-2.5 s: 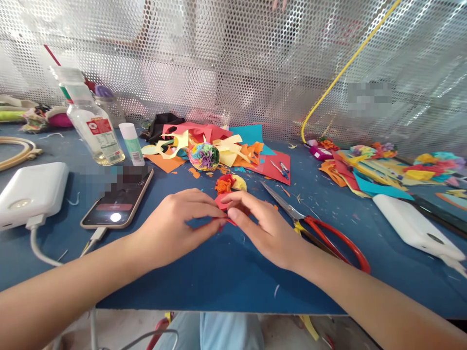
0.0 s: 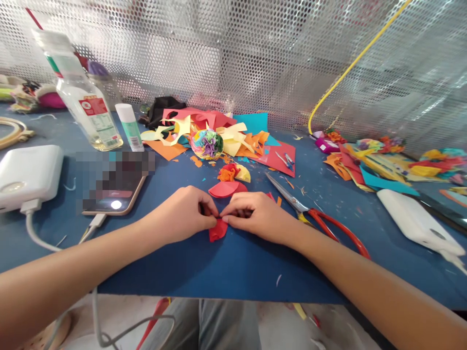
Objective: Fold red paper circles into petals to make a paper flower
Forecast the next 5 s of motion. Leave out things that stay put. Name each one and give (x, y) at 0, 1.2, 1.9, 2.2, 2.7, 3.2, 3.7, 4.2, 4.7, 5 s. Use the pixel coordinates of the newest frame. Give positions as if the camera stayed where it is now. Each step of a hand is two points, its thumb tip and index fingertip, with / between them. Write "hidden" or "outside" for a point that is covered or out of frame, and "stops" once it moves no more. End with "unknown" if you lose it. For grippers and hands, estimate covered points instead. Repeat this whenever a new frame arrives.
small red folded paper petal: (217, 230) (222, 230) (226, 204) (227, 215) (228, 210) (229, 207) (230, 208) (228, 203) (223, 211) (222, 215)
left hand: (215, 220)/(217, 221) (217, 226)/(206, 240) (227, 197)/(225, 205) (229, 203)/(228, 211) (228, 200)/(227, 207) (230, 212)/(228, 210) (223, 206)/(231, 204) (230, 205)/(230, 201) (230, 215)/(217, 208) (228, 220)/(218, 214)
right hand: (226, 218)/(222, 220) (237, 210)/(226, 211) (233, 197)/(231, 202) (234, 207)/(236, 212) (234, 203)/(234, 207) (234, 206)/(234, 212) (236, 201)/(237, 208) (234, 203)/(234, 204) (229, 211)/(229, 211) (229, 213)/(227, 216)

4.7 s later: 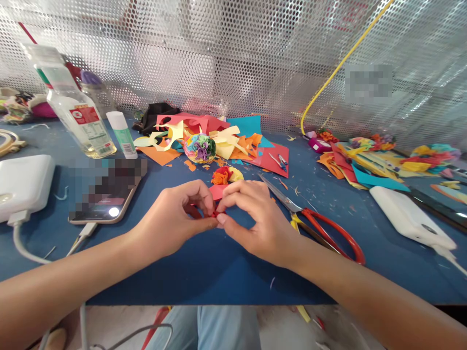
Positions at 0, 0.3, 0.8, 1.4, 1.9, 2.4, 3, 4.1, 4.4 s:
small red folded paper petal: (215, 215) (214, 220) (213, 201) (205, 184) (200, 180) (195, 175) stops
red paper circle, creased: (217, 192) (217, 192) (217, 192) (217, 192) (214, 194) (212, 195) (222, 217) (202, 244) (203, 244)
left hand: (221, 219)/(208, 212) (219, 224)/(209, 219) (218, 201)/(208, 197) (205, 183)/(206, 179) (204, 185)/(209, 180) (213, 198)/(218, 194) (220, 204)/(218, 199) (212, 227)/(213, 231) (207, 228)/(207, 239)
right hand: (221, 215)/(220, 215) (220, 217)/(219, 220) (245, 192)/(233, 178) (230, 196)/(223, 186) (231, 195)/(222, 190) (224, 198)/(218, 194) (218, 210)/(224, 213) (220, 228)/(217, 230) (219, 229)/(212, 230)

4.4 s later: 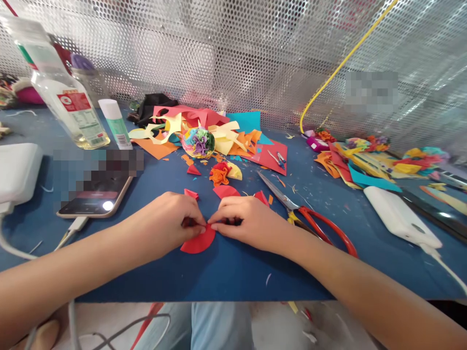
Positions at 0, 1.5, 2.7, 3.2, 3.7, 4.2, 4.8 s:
red paper circle, creased: (198, 240) (201, 239) (204, 222) (203, 217) (204, 217) (208, 223) (214, 221)
right hand: (215, 226)/(208, 227) (223, 228)/(221, 234) (219, 208)/(217, 212) (221, 206)/(217, 205) (221, 207)/(215, 205) (222, 208)/(218, 212) (224, 208)/(222, 211)

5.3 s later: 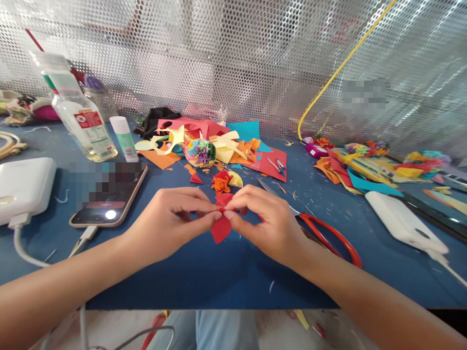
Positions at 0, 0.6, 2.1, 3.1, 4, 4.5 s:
red paper circle, creased: (220, 227) (222, 224) (217, 229) (211, 243) (210, 243) (218, 214)
left hand: (219, 214)/(225, 219) (219, 218)/(215, 222) (216, 214)/(217, 209) (213, 230)/(215, 235) (214, 225)/(211, 237) (220, 211)/(220, 215)
right hand: (229, 212)/(227, 216) (226, 218)/(222, 216) (229, 210)/(224, 209) (223, 228)/(217, 229) (223, 228)/(220, 231) (229, 206)/(226, 209)

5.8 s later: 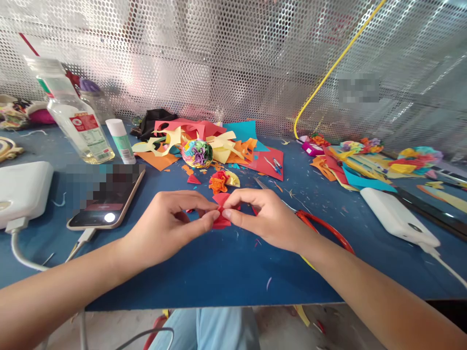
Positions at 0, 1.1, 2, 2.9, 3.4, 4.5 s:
red paper circle, creased: (220, 218) (222, 225) (219, 222) (218, 209) (225, 206) (219, 209)
left hand: (220, 216)/(222, 218) (220, 220)/(220, 223) (221, 226)/(217, 228) (217, 222)/(207, 211) (217, 215)/(218, 212) (218, 203)/(214, 204)
right hand: (224, 213)/(223, 217) (228, 217)/(228, 225) (223, 223)/(225, 230) (225, 213)/(226, 219) (224, 215)/(222, 217) (227, 212)/(221, 213)

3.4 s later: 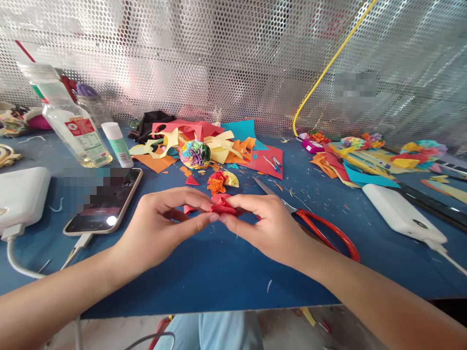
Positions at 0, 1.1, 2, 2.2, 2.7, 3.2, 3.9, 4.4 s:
red paper circle, creased: (222, 208) (216, 211) (213, 243) (214, 243) (214, 242) (214, 242) (214, 204) (213, 207)
left hand: (213, 217)/(214, 214) (214, 205)/(211, 206) (213, 230)/(212, 235) (209, 232)/(210, 236) (212, 232)/(207, 244) (212, 229)/(212, 235) (215, 209)/(217, 212) (213, 210)/(217, 210)
right hand: (221, 217)/(219, 219) (224, 214)/(219, 215) (221, 229)/(214, 232) (222, 228)/(215, 232) (226, 229)/(221, 236) (222, 228)/(217, 230) (219, 207)/(214, 207) (220, 206)/(213, 207)

